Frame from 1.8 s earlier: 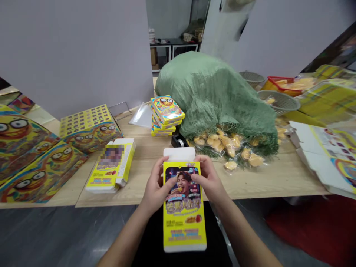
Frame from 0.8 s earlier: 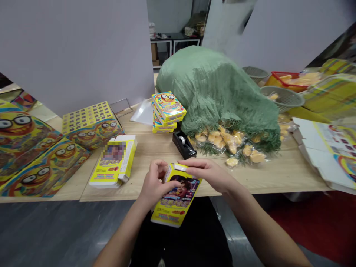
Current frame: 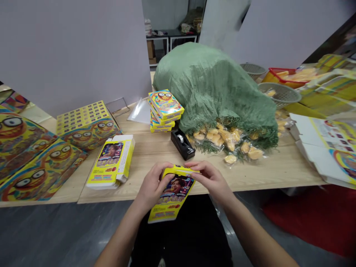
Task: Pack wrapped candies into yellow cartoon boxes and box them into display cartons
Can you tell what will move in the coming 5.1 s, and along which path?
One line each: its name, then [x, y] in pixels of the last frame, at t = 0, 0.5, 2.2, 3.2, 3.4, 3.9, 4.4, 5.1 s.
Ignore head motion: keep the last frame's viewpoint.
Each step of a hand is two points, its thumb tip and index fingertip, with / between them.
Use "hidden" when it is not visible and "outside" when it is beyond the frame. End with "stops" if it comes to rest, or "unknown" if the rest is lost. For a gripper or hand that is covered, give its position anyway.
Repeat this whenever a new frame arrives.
yellow cartoon candy box: [172, 194] [170, 203] [167, 156] [169, 158] [165, 161] [162, 171] stops
left hand: [171, 174]/[172, 167] [173, 177]/[176, 169] [161, 163]/[166, 155] [157, 163]/[161, 152] [147, 165]/[145, 155] [199, 177]/[202, 173] [219, 168]/[222, 166] [239, 164]/[242, 146]
right hand: [192, 174]/[192, 172] [192, 174]/[193, 177] [195, 152]/[196, 158] [175, 159]/[185, 143] [177, 169]/[176, 159] [255, 158]/[248, 145] [240, 169]/[242, 163] [273, 151]/[262, 147]

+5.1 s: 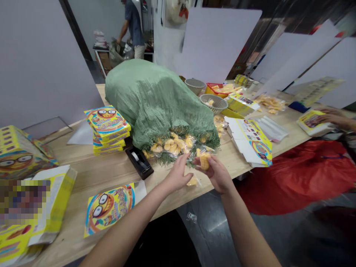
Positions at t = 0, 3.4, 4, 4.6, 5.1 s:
green woven sack: [160, 102] [160, 100] [159, 101] [167, 105] [162, 98]
left hand: [190, 174]/[190, 156] [182, 145]/[177, 136] [185, 147]/[180, 139] [160, 131]/[148, 125] [167, 130]/[164, 123]
right hand: [209, 159]/[203, 155] [194, 128]/[193, 131] [187, 129]/[188, 129] [191, 147]/[198, 138] [194, 130]/[197, 119]

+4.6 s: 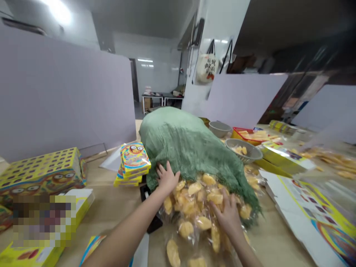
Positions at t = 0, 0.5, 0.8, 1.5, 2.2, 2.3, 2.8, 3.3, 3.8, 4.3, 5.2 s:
yellow cartoon candy box: [97, 251] [97, 251] [97, 251] [97, 251] [97, 251] [97, 251] [97, 251] [97, 251] [97, 251] outside outside
green woven sack: [189, 148] [185, 142] [185, 136] [182, 142] [180, 145] stops
wrapped yellow candy: hidden hidden hidden hidden hidden hidden [150, 258] [115, 265] outside hidden hidden
wrapped yellow candy: hidden hidden hidden hidden hidden hidden hidden [207, 231] outside hidden hidden
left hand: [178, 174]/[168, 165] [186, 175]/[184, 166] [172, 148]/[171, 142] outside/[201, 234] [179, 248]/[171, 225] [172, 238]/[172, 231] [140, 252]/[141, 264] outside outside outside/[114, 243] outside/[114, 245]
right hand: [213, 204]/[223, 192] [218, 183]/[221, 169] [202, 207]/[200, 195] [199, 178]/[200, 176] outside/[183, 259] [188, 262]/[184, 241] [182, 233]/[179, 212] [195, 234]/[193, 218] outside outside outside/[128, 256]

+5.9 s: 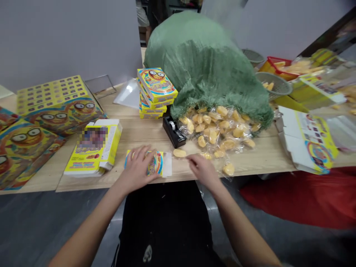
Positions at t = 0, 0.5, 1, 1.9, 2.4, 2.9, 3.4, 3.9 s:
yellow cartoon candy box: [147, 164] [143, 163] [143, 163] [150, 164] [149, 162] [155, 172] [176, 172] [172, 175]
wrapped yellow candy: [180, 154] [177, 165] [174, 175] [166, 173] [161, 169] hidden hidden hidden
wrapped yellow candy: [206, 156] [185, 154] [181, 159] [168, 160] [166, 158] hidden hidden hidden
left hand: [161, 172]/[159, 152] [184, 175]/[184, 169] [180, 184]/[179, 157] [157, 180]/[154, 150] [158, 179]/[154, 149] [165, 175]/[159, 151] [168, 163]/[166, 146] [170, 164]/[159, 150]
right hand: [186, 162]/[181, 159] [185, 160]/[187, 150] [191, 169]/[188, 153] [176, 174]/[168, 165] [173, 166]/[167, 159] [165, 166]/[159, 160] [199, 149]/[184, 143] [186, 165]/[175, 159]

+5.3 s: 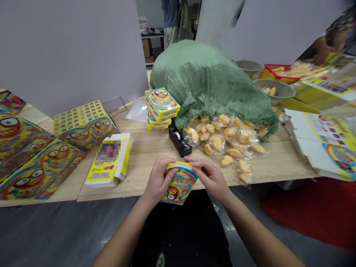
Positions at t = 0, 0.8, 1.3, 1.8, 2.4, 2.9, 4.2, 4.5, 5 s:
yellow cartoon candy box: [178, 183] [164, 172] [170, 159] [165, 154] [167, 154] [168, 155] [161, 94] stops
yellow cartoon candy box: [108, 159] [108, 159] [108, 159] [108, 159] [108, 159] [108, 159] [163, 168] [173, 165] [169, 187]
left hand: [174, 169]/[175, 161] [156, 179]/[158, 176] [162, 168]/[167, 162] [162, 161]/[164, 154] [161, 162]/[164, 158] [161, 161]/[164, 152] [156, 172]/[149, 159] [165, 175]/[167, 173] [168, 192]/[176, 169]
right hand: [192, 168]/[188, 165] [178, 180]/[169, 177] [188, 142]/[188, 145] [189, 149]/[188, 154] [170, 157]/[176, 140] [174, 159]/[181, 146] [174, 159]/[174, 150] [178, 162]/[184, 155] [182, 178]/[188, 163]

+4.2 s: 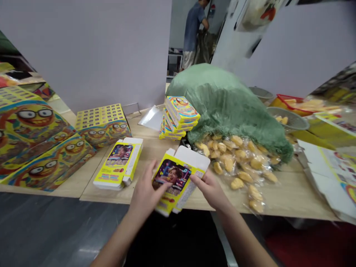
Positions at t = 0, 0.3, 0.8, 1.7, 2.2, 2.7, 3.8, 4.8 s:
yellow cartoon candy box: [175, 180] [187, 180] [182, 203] [185, 213] [185, 212] [188, 202] [184, 215] [190, 186]
left hand: [170, 184]/[164, 168] [179, 189]/[181, 187] [186, 208]/[190, 184] [180, 184]/[178, 179] [184, 187]/[176, 169] [186, 191]/[185, 181] [183, 186]/[189, 174] [181, 182]/[184, 176]
right hand: [191, 173]/[190, 165] [194, 178]/[202, 172] [200, 196]/[209, 181] [203, 181]/[193, 170] [202, 182]/[194, 168] [202, 181]/[193, 175] [199, 186]/[190, 179] [205, 189]/[207, 170]

